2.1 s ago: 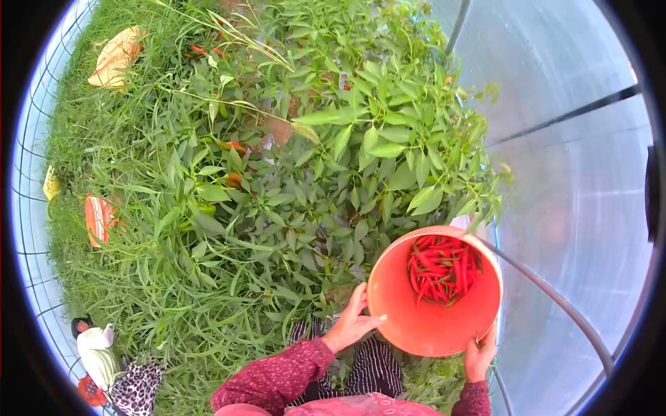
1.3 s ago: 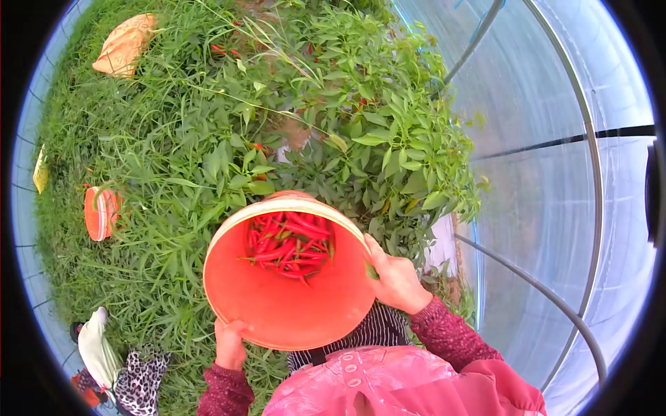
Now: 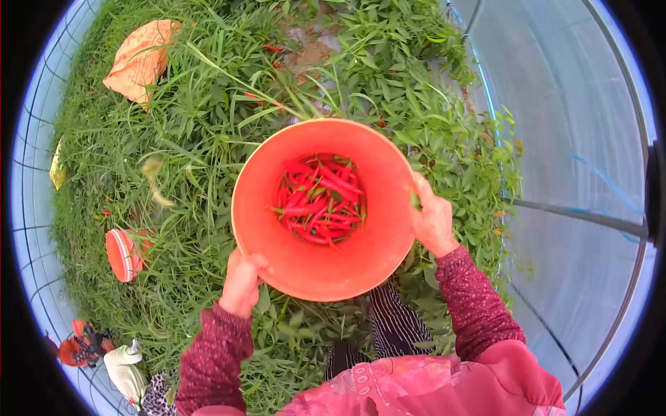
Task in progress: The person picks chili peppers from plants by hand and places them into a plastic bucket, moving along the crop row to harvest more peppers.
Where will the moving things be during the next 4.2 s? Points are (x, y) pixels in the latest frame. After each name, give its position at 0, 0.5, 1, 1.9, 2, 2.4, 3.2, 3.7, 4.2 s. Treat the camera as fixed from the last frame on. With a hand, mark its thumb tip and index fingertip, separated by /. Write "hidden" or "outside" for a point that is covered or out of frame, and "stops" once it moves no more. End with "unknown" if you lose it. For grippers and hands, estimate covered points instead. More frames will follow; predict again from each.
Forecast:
orange plastic bucket: (324, 209) (331, 101) (351, 125) hidden hidden hidden hidden hidden hidden
bunch of red chili peppers: hidden (304, 173) (304, 173) (302, 199) (305, 198) (312, 195) (325, 198) (325, 201) (324, 204)
left hand: (263, 258)/(267, 240) (292, 90)/(293, 88) (309, 128)/(309, 124) (297, 204)/(295, 201) (299, 203)/(298, 199) (302, 200)/(301, 195) (298, 221)/(296, 221) (302, 229)/(300, 230) (294, 222)/(293, 225)
right hand: (407, 201)/(414, 170) (371, 85)/(374, 79) (375, 97)/(375, 93) (379, 111)/(380, 110) (371, 116)/(375, 114) (328, 181)/(329, 177) (323, 194)/(323, 194) (321, 199)/(320, 199) (319, 202)/(319, 202)

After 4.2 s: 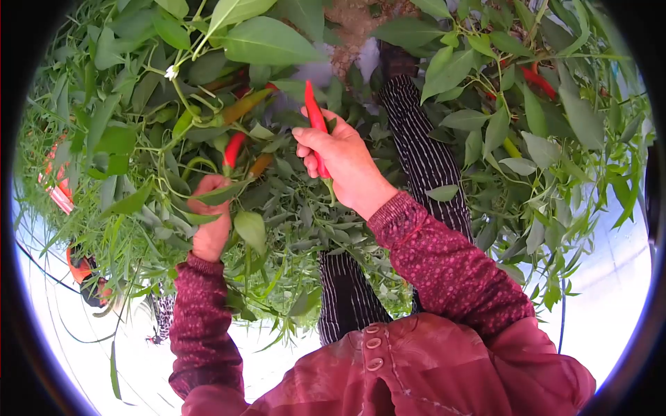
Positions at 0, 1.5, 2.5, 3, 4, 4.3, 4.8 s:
bunch of red chili peppers: (317, 130) (327, 104) (314, 130) (336, 109) (287, 147) (268, 156) (274, 163)
left hand: (230, 183)/(230, 187) (279, 104)/(272, 86) (234, 66)/(239, 39) (179, 124)/(166, 121) (161, 137)/(155, 125) (184, 91)/(189, 81) (277, 60)/(279, 61)
right hand: (300, 129)/(301, 115) (313, 119)/(337, 84) (306, 124)/(313, 111) (323, 103)/(326, 93) (274, 155)/(280, 126) (281, 182)/(280, 149) (303, 174)/(302, 146)

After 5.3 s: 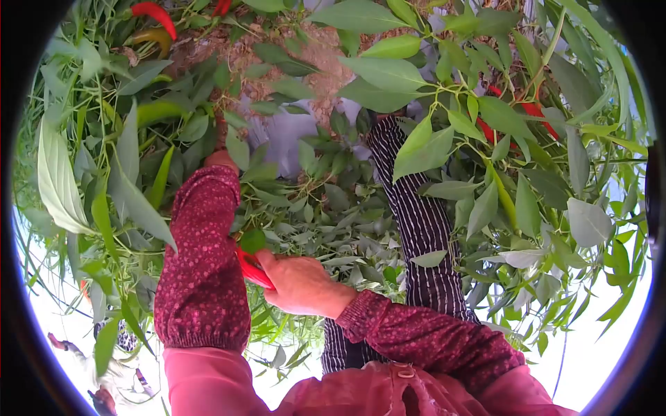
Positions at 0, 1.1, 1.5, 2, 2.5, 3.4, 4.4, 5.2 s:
bunch of red chili peppers: (253, 269) (243, 282) (244, 243) (324, 199) (328, 154) (308, 182) (308, 197) outside
red chili pepper: hidden (218, 124) (163, 126) (291, 185) hidden hidden hidden hidden
curved orange-red chili pepper: hidden hidden hidden hidden hidden (219, 97) (229, 130) outside
curved red chili pepper: (156, 15) (156, 15) (156, 15) (156, 15) (156, 15) (156, 15) hidden (84, 146)
left hand: (235, 139)/(231, 142) (215, 128)/(213, 128) (204, 116)/(212, 119) (278, 258)/(255, 217) (215, 11)/(206, 5) (229, 298)/(215, 281) unknown
right hand: (272, 288)/(270, 259) (266, 304)/(261, 274) (241, 285)/(247, 240) (271, 202)/(304, 150) (296, 156)/(318, 128) (301, 150)/(301, 108) (296, 180)/(308, 130) outside

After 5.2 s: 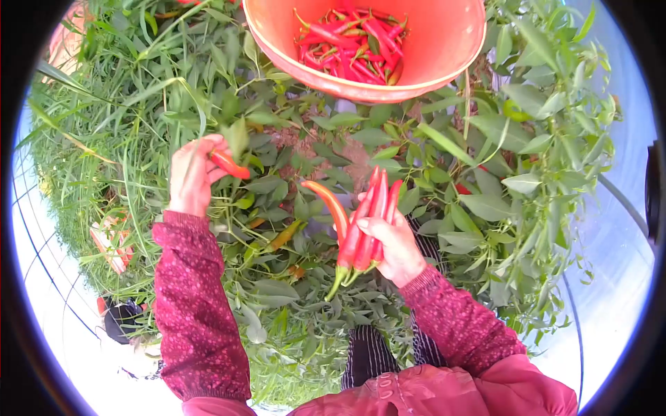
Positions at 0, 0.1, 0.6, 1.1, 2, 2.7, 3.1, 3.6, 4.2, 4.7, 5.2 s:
orange plastic bucket: (364, 44) (364, 44) outside (367, 14) (371, 9) (345, 0) outside (372, 1) stops
bunch of red chili peppers: (364, 224) (392, 217) outside hidden hidden hidden hidden hidden hidden hidden hidden
bunch of orange-red chili peppers: hidden hidden hidden hidden hidden (514, 159) (514, 159) (514, 156) (478, 183) (451, 150) (462, 151)
left hand: (207, 137)/(218, 135) (193, 126)/(209, 121) outside outside outside outside outside (555, 195)/(553, 192) (539, 220)/(540, 216) (511, 173)/(509, 172) (510, 190)/(507, 187)
right hand: (362, 219)/(362, 196) (388, 224)/(383, 179) outside outside outside (554, 191)/(552, 172) (548, 245)/(547, 226) (538, 247)/(539, 228) (535, 252)/(534, 236) (531, 249)/(530, 230) (535, 244)/(533, 227)

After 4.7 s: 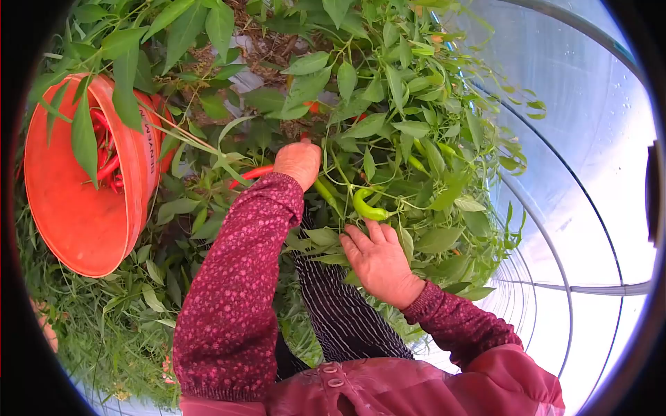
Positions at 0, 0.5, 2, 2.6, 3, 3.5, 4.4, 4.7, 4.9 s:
orange plastic bucket: (96, 174) (96, 174) (96, 174) (96, 174) (96, 174) (96, 174) (96, 174) (96, 174) (103, 187)
bunch of orange-red chili peppers: (253, 175) (257, 174) (284, 183) (274, 186) (263, 187) (261, 195) (209, 260) (78, 297) hidden
red chili pepper: (361, 119) (361, 119) (346, 110) (348, 162) (281, 188) (279, 193) hidden hidden hidden
left hand: (308, 159)/(308, 155) (308, 194)/(304, 191) (332, 200)/(334, 193) (320, 201)/(330, 176) (310, 198)/(308, 179) (309, 210)/(300, 190) (229, 316)/(201, 298) unknown
right hand: (358, 259)/(347, 236) (354, 258)/(347, 234) (366, 132)/(371, 121) (375, 188)/(389, 183) (311, 197)/(314, 184) (296, 121)/(299, 113) (218, 192)/(217, 163) (65, 252)/(62, 239) unknown

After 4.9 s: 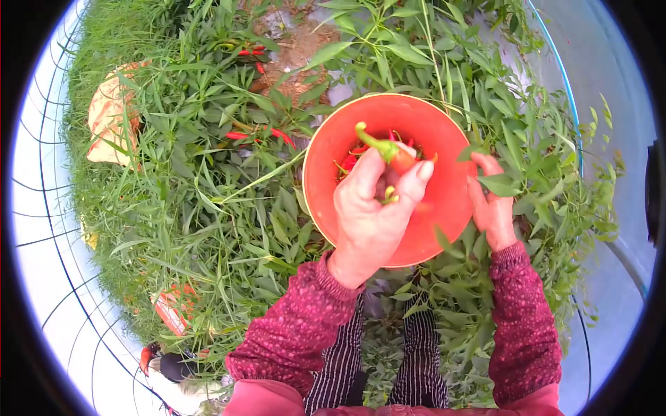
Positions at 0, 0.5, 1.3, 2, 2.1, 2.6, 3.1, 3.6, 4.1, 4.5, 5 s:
orange plastic bucket: (389, 179) (396, 186) (404, 182) (403, 181) (403, 175) (403, 179) (399, 180) (395, 181) (409, 181) stops
pair of red chili peppers: (236, 135) (236, 135) (235, 137) (276, 115) (275, 115) (268, 112) (255, 165) (401, 184) hidden hidden hidden
left hand: (428, 174)/(417, 163) (249, 132)/(251, 128) (217, 128)/(221, 121) (259, 112)/(258, 112) (259, 114)/(260, 112) (241, 115)/(250, 110) (236, 172)/(237, 164) (360, 199)/(361, 168) (246, 141)/(247, 138) (234, 146)/(232, 140) (241, 138)/(236, 135)
right hand: (472, 179)/(475, 158) (448, 131)/(446, 108) (437, 118)/(439, 99) (434, 121)/(434, 105) (435, 119)/(435, 103) (435, 120)/(435, 105) (445, 124)/(445, 108) (466, 138)/(464, 119) (439, 118)/(437, 104) (434, 121)/(443, 108) (437, 124)/(446, 112)

